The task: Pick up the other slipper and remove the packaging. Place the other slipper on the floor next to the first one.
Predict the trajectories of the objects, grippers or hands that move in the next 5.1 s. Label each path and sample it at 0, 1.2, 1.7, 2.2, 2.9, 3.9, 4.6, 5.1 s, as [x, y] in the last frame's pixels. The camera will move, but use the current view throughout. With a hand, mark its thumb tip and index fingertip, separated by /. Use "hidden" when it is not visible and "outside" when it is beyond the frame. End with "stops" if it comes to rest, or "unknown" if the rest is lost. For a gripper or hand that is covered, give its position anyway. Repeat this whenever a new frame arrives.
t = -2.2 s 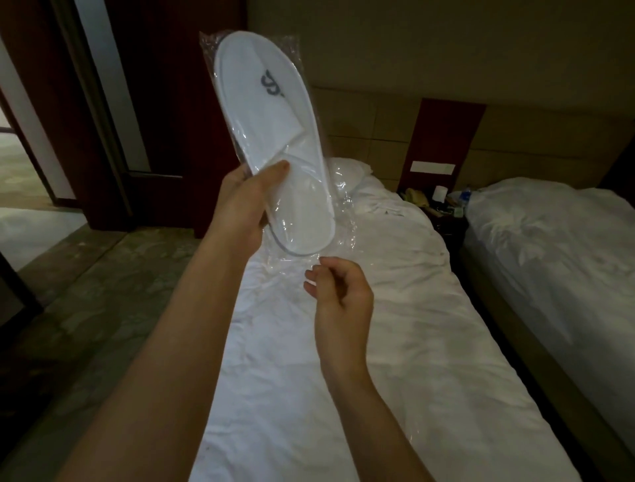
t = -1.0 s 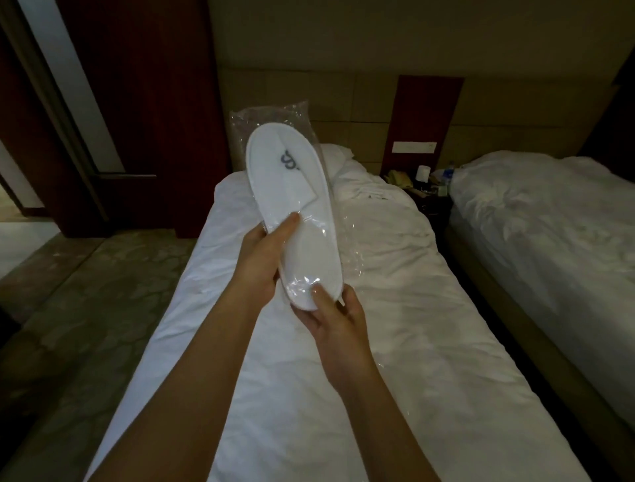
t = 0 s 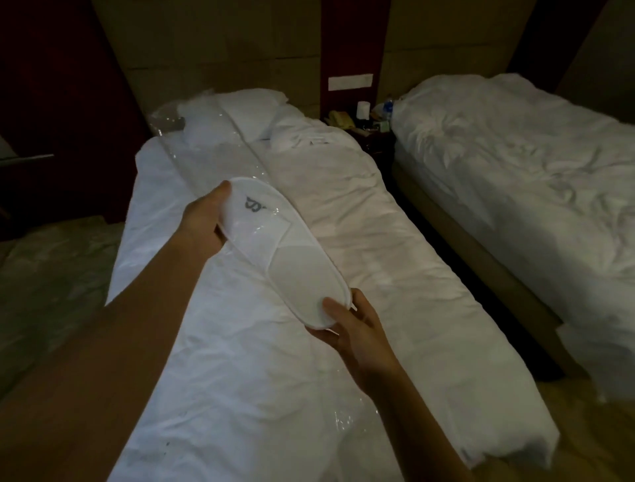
white slipper with logo: [284, 250] [421, 363] [376, 361] [232, 340] outside outside outside outside
clear plastic wrapper: [223, 181] [346, 375] [348, 394] [344, 370] stops
left hand: [234, 184]/[235, 191] [336, 360]/[337, 359] [328, 379]/[310, 387] [226, 344]/[260, 334] outside outside outside outside
right hand: [324, 303]/[323, 297] [505, 418]/[490, 395] [440, 408]/[429, 385] [280, 390]/[278, 372] outside outside outside outside

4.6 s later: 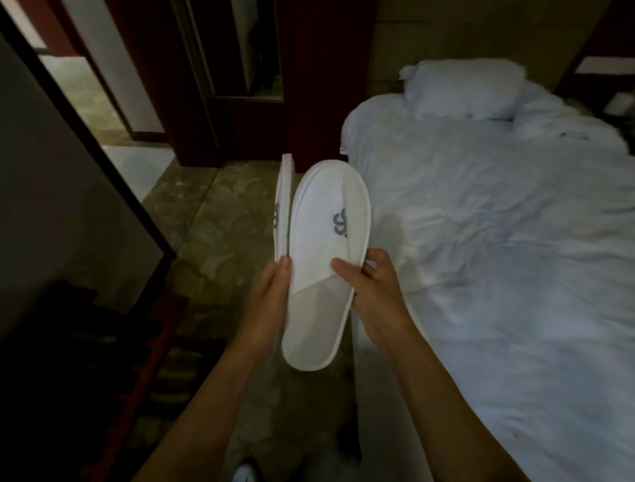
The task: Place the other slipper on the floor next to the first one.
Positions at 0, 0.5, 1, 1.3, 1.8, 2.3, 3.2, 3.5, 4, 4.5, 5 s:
white slipper with logo: [325, 264] [355, 254] [413, 265] [423, 294] [367, 323] [277, 413] [275, 424] [280, 439] [295, 446] [303, 453] [304, 452]
white slipper with logo: [282, 244] [330, 213] [399, 227] [422, 248] [405, 295] [330, 401] [311, 426] [311, 440] [321, 448] [329, 455] [329, 455]
left hand: [286, 256]/[297, 251] [328, 234]/[330, 214] [395, 232]/[401, 217] [407, 254]/[425, 245] [387, 290]/[419, 300] [307, 403]/[358, 405] [301, 422]/[320, 434] [303, 437]/[320, 448] [315, 448]/[333, 461] [322, 456]/[341, 470] [321, 457]/[346, 470]
right hand: [330, 263]/[348, 252] [359, 258]/[376, 255] [418, 268]/[436, 275] [424, 299]/[445, 311] [367, 328]/[377, 350] [271, 423]/[262, 446] [268, 440]/[260, 450] [274, 452]/[267, 458] [291, 460]/[282, 470] [299, 467]/[285, 481] [302, 466]/outside

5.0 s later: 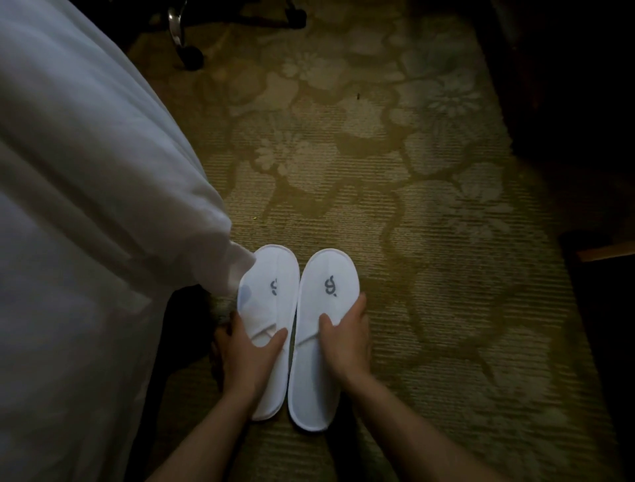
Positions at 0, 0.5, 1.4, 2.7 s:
white slipper with logo: [322, 338] [319, 339] [313, 339] [306, 338]
white slipper with logo: [268, 330] [265, 328] [257, 328] [253, 328]
left hand: [285, 327]/[237, 304] [289, 326]/[234, 302] [280, 329]/[260, 297] [294, 288]/[266, 267]
right hand: [326, 311]/[368, 289] [319, 316]/[364, 283] [312, 321]/[359, 284] [310, 278]/[337, 260]

